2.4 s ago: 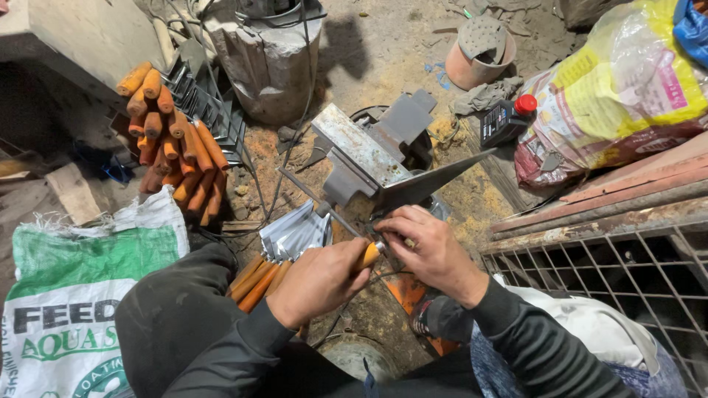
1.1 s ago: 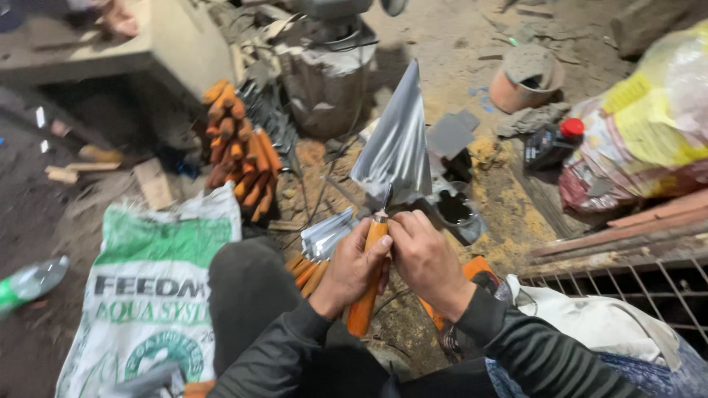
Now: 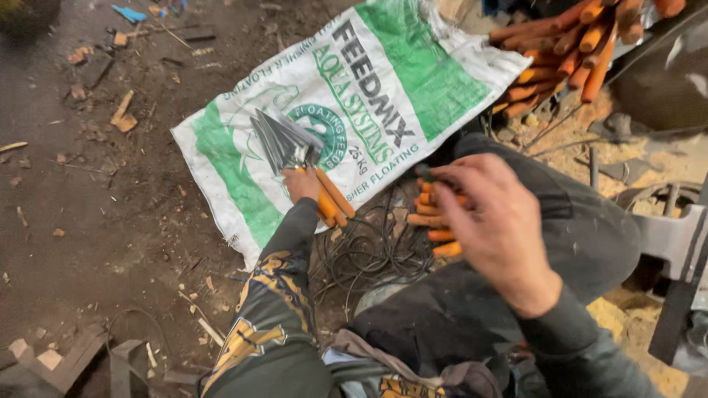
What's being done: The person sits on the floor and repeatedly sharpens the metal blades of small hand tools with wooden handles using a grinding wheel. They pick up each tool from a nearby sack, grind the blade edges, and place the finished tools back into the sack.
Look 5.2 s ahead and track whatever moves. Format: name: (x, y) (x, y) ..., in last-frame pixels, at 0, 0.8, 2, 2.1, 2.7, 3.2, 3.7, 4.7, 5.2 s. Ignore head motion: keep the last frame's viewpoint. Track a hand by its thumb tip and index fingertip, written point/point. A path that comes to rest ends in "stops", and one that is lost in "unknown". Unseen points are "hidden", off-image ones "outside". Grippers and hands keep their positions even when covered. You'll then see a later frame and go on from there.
small dark green abrasive pad: (424, 172) outside outside outside outside outside hidden hidden outside
left hand: (310, 160)/(287, 167) (606, 176)/(598, 161) (665, 268)/(665, 250) (692, 270)/(681, 250) outside/(695, 320) (695, 396)/(671, 379) outside/(657, 384) outside/(672, 382) outside/(650, 394)
right hand: (438, 187)/(439, 167) outside outside outside outside outside outside outside outside

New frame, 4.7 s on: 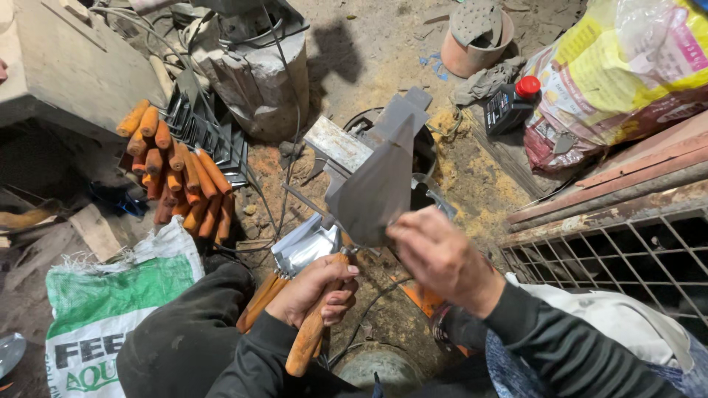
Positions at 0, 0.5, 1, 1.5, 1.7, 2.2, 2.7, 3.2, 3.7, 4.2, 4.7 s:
pointed steel trowel with wooden handle: (363, 221) (378, 219) (393, 245) (389, 250) (393, 254) (383, 241) (381, 222) (404, 260) (381, 223) (371, 230) (354, 219)
small dark green abrasive pad: hidden (365, 239) (411, 194) (455, 153) (471, 137) (420, 188) (374, 248) (473, 150) (433, 200) (392, 252) hidden
left hand: (356, 268)/(342, 277) (370, 276)/(359, 286) (379, 289)/(363, 296) (371, 293)/(358, 299) (372, 296)/(360, 301) (367, 285)/(354, 294) (373, 280)/(361, 288) (385, 306)/(373, 308) (370, 286)/(358, 298) (362, 280)/(347, 296) (338, 265)/(334, 249)
right hand: (394, 240)/(389, 226) (374, 256)/(370, 241) (433, 171)/(438, 162) (444, 180)/(447, 170) (478, 135)/(481, 129) (430, 199)/(431, 189) (387, 262)/(383, 249) (476, 151)/(481, 144) (378, 261)/(374, 248) (410, 262)/(406, 251) (440, 166)/(443, 163)

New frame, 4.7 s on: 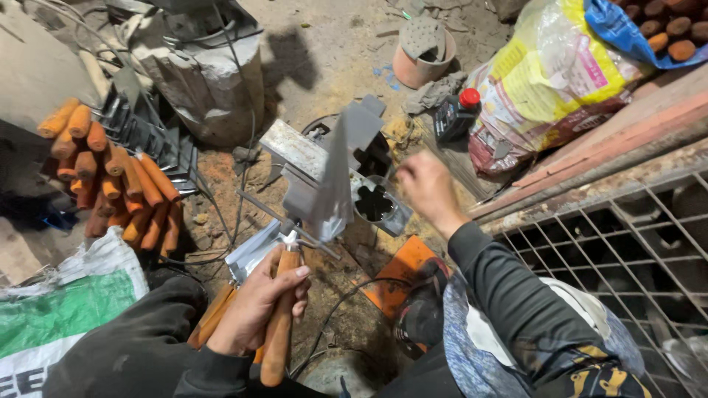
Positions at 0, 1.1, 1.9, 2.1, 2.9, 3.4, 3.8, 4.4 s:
pointed steel trowel with wooden handle: (319, 221) (330, 237) (324, 231) (322, 229) (326, 229) (338, 236) (350, 247) (354, 231)
small dark green abrasive pad: hidden (357, 177) (325, 255) (323, 254) (345, 237) (338, 238) (332, 239) (323, 241)
left hand: (305, 268)/(299, 252) (338, 298)/(336, 276) (332, 296)/(325, 268) (331, 293)/(324, 264) (332, 299)/(318, 261) (337, 308)/(326, 270) (342, 313)/(340, 278) (343, 318)/(344, 307)
right hand: (399, 169)/(402, 167) (354, 195)/(354, 187) (336, 265)/(328, 250) (334, 261)/(326, 247) (355, 243)/(352, 232) (371, 217)/(368, 204) (379, 192)/(376, 181) (333, 248)/(328, 236)

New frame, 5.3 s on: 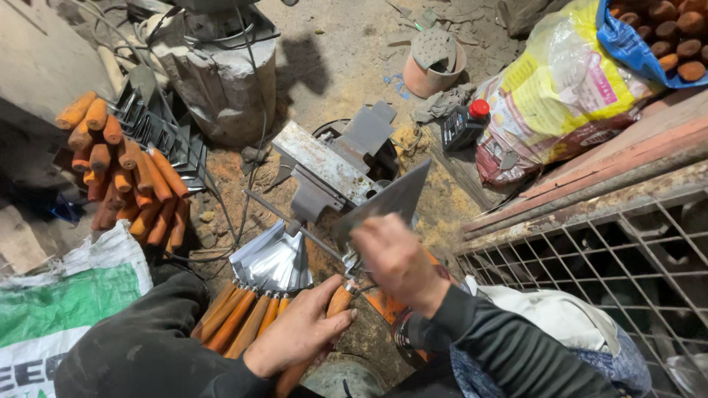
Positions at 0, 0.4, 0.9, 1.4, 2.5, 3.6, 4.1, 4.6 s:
pointed steel trowel with wooden handle: (363, 230) (359, 242) (352, 219) (352, 230) (338, 227) (332, 228) (340, 222) (342, 226)
small dark green abrasive pad: hidden hidden (334, 247) (330, 259) (331, 251) (333, 245) (345, 234) (372, 214)
left hand: (355, 313)/(348, 285) (348, 313)/(342, 281) (344, 303)/(328, 284) (337, 304)/(321, 284) (329, 271)/(335, 284) (345, 285)/(344, 272) (345, 290)/(344, 277) (345, 293)/(349, 279)
right hand: (359, 238)/(357, 226) (438, 155)/(441, 155) (349, 258)/(337, 240) (344, 264)/(334, 253) (341, 264)/(337, 245) (342, 257)/(338, 239) (357, 245)/(352, 231) (381, 220)/(378, 208)

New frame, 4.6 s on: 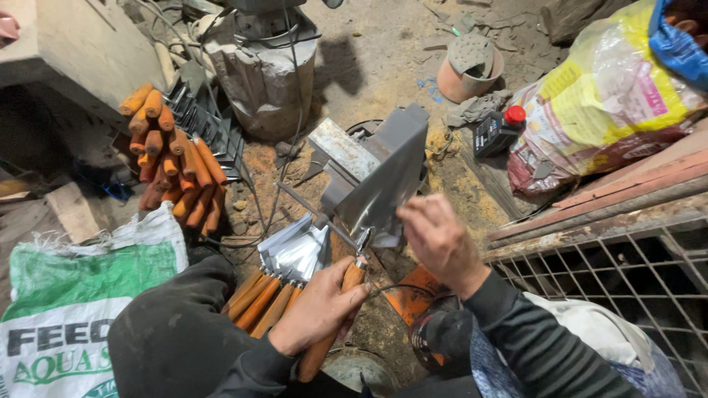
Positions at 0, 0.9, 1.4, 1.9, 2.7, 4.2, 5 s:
pointed steel trowel with wooden handle: (368, 223) (388, 268) outside outside hidden outside outside
pointed steel trowel with bright orange handle: hidden hidden hidden hidden hidden (265, 181) (323, 190)
small dark green abrasive pad: (398, 213) (370, 156) (356, 129) (297, 178) (392, 172) (403, 199) (411, 182)
left hand: (367, 288)/(372, 275) (381, 330)/(376, 319) outside outside (140, 187)/(117, 185) (262, 220)/(246, 214) (313, 208)/(306, 212)
right hand: (406, 220)/(404, 208) (474, 168)/(478, 163) (371, 146)/(370, 142) (307, 188)/(314, 182) (402, 161)/(396, 153) (407, 208)/(409, 203) (416, 188)/(417, 177)

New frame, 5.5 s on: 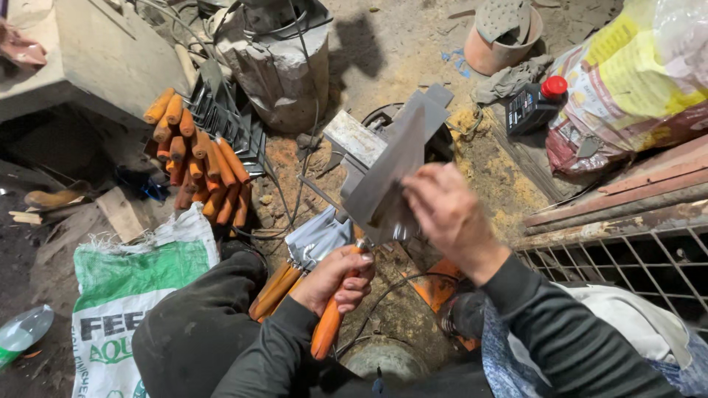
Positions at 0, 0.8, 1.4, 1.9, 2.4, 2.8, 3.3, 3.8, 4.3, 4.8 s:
pointed steel trowel with bright orange handle: (374, 216) (376, 223) (372, 224) (400, 214) (391, 244) (397, 251) (383, 236) (391, 231) (417, 260) (367, 227)
small dark green abrasive pad: (403, 186) (369, 245) (358, 253) (396, 217) (431, 182) (460, 153) (416, 233) (387, 264) (404, 243) (419, 224)
left hand: (368, 257)/(355, 270) (362, 274)/(348, 286) (364, 280)/(360, 284) (381, 287)/(368, 292) (377, 286)/(364, 295) (377, 290)/(365, 294) (372, 279)/(359, 292) (382, 281)/(370, 291) (396, 298)/(377, 305) (381, 278)/(376, 263)
right hand: (406, 190)/(406, 177) (392, 258)/(378, 242) (374, 264)/(370, 249) (380, 238)/(382, 228) (429, 213)/(430, 208) (464, 164)/(469, 156) (425, 246)/(426, 235) (390, 268)/(390, 255) (478, 167)/(484, 165) (420, 235)/(417, 220)

